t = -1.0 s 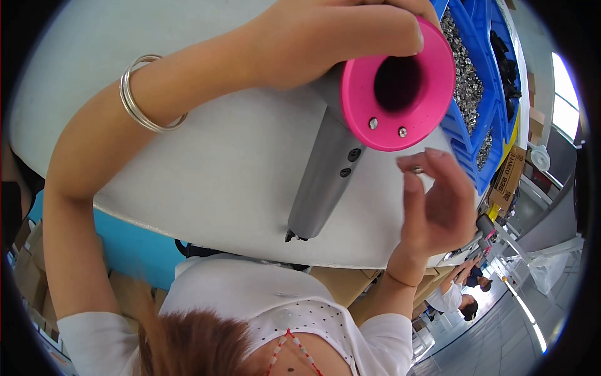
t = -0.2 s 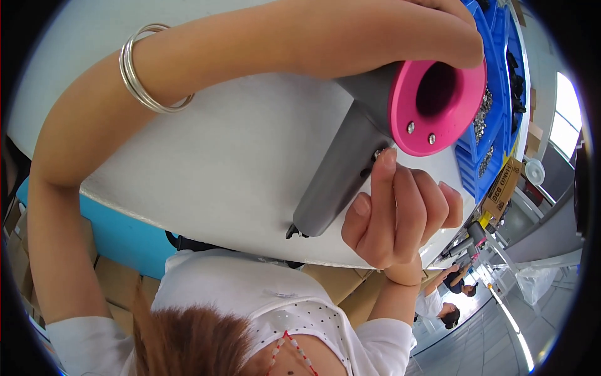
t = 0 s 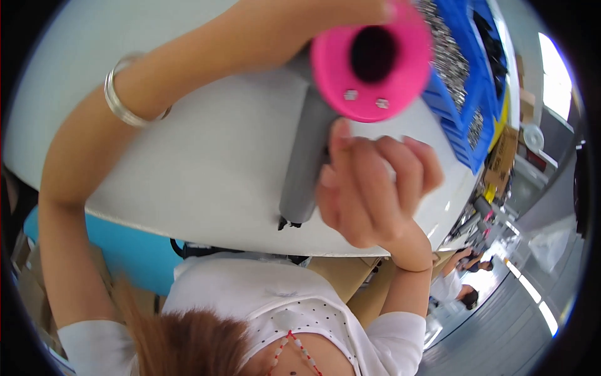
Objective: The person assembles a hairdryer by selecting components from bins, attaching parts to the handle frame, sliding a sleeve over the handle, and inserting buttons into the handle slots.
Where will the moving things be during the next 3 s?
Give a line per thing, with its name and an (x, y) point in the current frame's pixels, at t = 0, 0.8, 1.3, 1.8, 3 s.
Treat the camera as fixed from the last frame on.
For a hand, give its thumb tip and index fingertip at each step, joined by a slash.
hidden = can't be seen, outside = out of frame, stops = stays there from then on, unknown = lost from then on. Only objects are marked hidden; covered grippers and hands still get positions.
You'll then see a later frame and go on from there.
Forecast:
gray and pink hairdryer: (340, 99) (358, 112) (366, 123) (367, 121) (349, 124)
small silver button: (344, 136) (365, 140) (379, 149) (382, 145) (364, 144)
small silver button: hidden hidden (417, 165) (406, 153) hidden
left hand: (385, 23)/(413, 42) (397, 45)/(394, 42) (397, 61)/(412, 62) (393, 48)/(399, 56) (330, 52)/(378, 54)
right hand: (346, 163)/(345, 142) (475, 114)/(477, 114) (413, 172)/(411, 154) (406, 160)/(403, 143) (358, 149)/(346, 119)

